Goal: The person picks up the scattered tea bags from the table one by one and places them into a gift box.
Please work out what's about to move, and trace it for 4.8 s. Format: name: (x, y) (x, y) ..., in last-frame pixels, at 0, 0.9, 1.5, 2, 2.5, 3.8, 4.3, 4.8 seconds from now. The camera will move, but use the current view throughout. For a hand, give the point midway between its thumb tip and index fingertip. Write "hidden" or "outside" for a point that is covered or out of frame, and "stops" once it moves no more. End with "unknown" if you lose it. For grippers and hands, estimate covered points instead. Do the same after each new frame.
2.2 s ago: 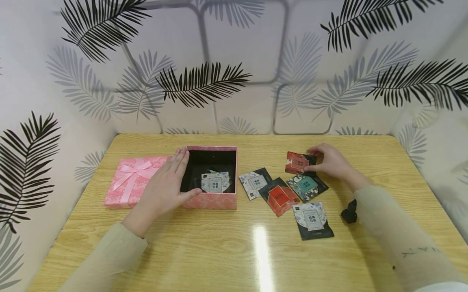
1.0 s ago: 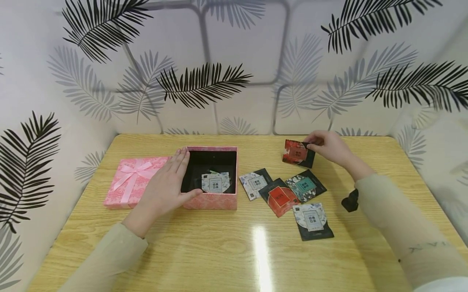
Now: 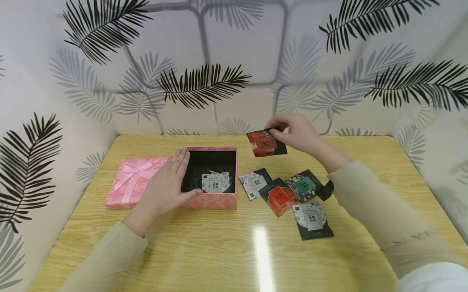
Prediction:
dark red and black tea bag: (266, 143) (214, 165) (209, 183) (210, 183) stops
right hand: (267, 131) (217, 149) (212, 170) (213, 167) (221, 157) (259, 159) (259, 168) (258, 172)

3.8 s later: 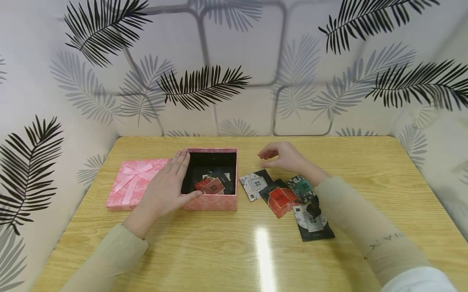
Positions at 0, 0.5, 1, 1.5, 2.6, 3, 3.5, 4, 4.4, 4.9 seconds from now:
white and black tea bag: (256, 185) (256, 185) (255, 184) (255, 183) (263, 154) (260, 136) (234, 138) (210, 163) (207, 177) (208, 183)
right hand: (259, 160) (259, 169) (258, 173) (258, 176) (266, 145) (263, 127) (239, 127) (217, 149) (214, 163) (214, 167)

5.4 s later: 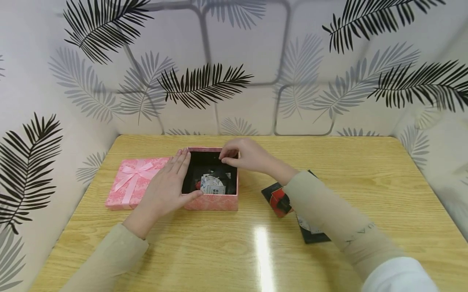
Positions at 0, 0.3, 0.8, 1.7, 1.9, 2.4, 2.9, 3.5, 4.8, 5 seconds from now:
bright red and black tea bag: (277, 197) (277, 197) (277, 197) (277, 197) (277, 197) (286, 200) (284, 198) (282, 188) (239, 144) (224, 152)
right hand: (224, 159) (237, 157) (258, 161) (277, 179) (277, 181) (278, 186) (277, 186) (276, 172) (238, 131) (224, 137)

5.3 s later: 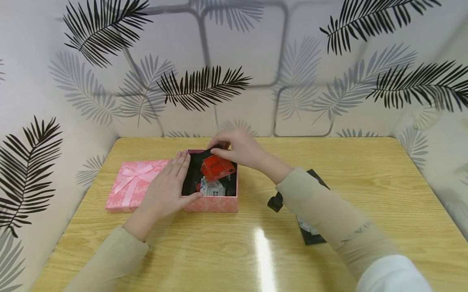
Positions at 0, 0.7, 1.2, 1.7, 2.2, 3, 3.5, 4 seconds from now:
bright red and black tea bag: (216, 165) (214, 184) (217, 187) stops
right hand: (214, 150) (212, 168) (214, 165) (231, 155) (259, 151) (294, 150) (307, 160) (308, 168)

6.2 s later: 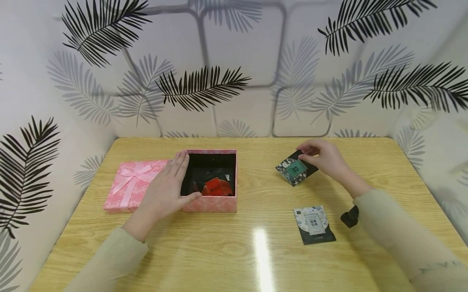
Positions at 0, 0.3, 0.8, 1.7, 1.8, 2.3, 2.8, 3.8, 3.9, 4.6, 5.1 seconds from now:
green and black tea bag: (296, 168) (294, 158) (272, 146) (215, 167) (214, 171) (213, 183) (219, 188) stops
right hand: (294, 153) (289, 144) (267, 128) (213, 146) (212, 150) (210, 164) (215, 164) (256, 169) (263, 169) (294, 188) (301, 203)

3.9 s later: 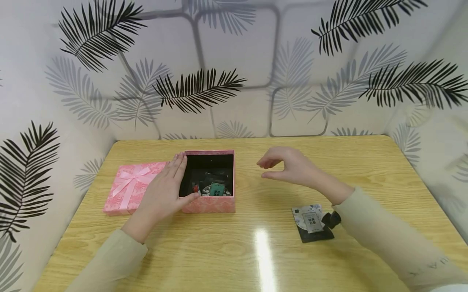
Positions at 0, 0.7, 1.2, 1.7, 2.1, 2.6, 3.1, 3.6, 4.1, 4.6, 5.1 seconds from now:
white and black tea bag: (312, 223) (312, 223) (312, 223) (312, 222) (311, 219) (307, 208) (292, 184) (275, 162) (235, 152) (209, 168) (209, 182)
right hand: (259, 169) (291, 187) (298, 202) (299, 210) (299, 208) (296, 194) (286, 170) (264, 148) (229, 137) (207, 152) (207, 167)

